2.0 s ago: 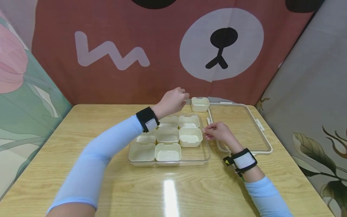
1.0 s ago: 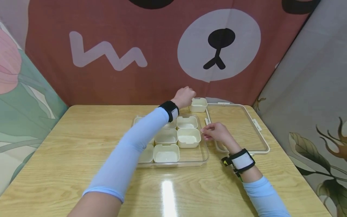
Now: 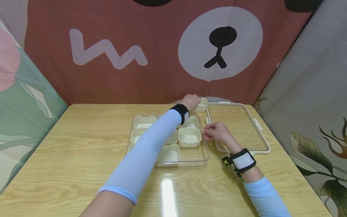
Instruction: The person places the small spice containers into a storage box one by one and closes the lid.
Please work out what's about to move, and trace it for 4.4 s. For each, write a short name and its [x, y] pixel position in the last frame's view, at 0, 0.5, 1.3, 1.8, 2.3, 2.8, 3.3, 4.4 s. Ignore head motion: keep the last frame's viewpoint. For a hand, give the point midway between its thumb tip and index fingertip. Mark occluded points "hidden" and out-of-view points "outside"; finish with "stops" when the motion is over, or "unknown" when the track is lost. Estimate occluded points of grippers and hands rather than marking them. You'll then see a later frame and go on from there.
small cream spice container: [201, 105] [202, 106] [204, 100] [208, 100] [208, 105] [206, 118] [200, 131] [195, 150]
left hand: [198, 104] [199, 103] [201, 101] [202, 105] [200, 111] [193, 123] [187, 136] [182, 159]

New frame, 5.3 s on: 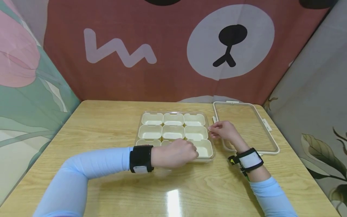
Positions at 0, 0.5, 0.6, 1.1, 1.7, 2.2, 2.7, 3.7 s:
left hand: [189, 156] [189, 157] [189, 157] [188, 159] [187, 161] [188, 163] [188, 160] [162, 128]
right hand: [211, 129] [211, 129] [211, 129] [211, 129] [211, 129] [211, 130] [211, 130] [220, 124]

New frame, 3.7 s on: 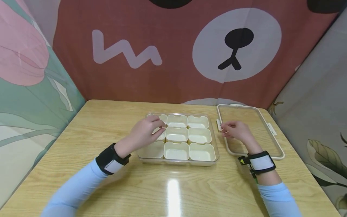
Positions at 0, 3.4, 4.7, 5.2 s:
left hand: [166, 129] [132, 119] [135, 119] [139, 117]
right hand: [224, 127] [272, 134] [267, 134] [272, 131]

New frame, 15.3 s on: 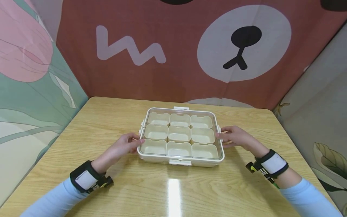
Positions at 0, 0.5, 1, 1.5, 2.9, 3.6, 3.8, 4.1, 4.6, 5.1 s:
left hand: [144, 141] [146, 127] [144, 126] [143, 126] [144, 128] stops

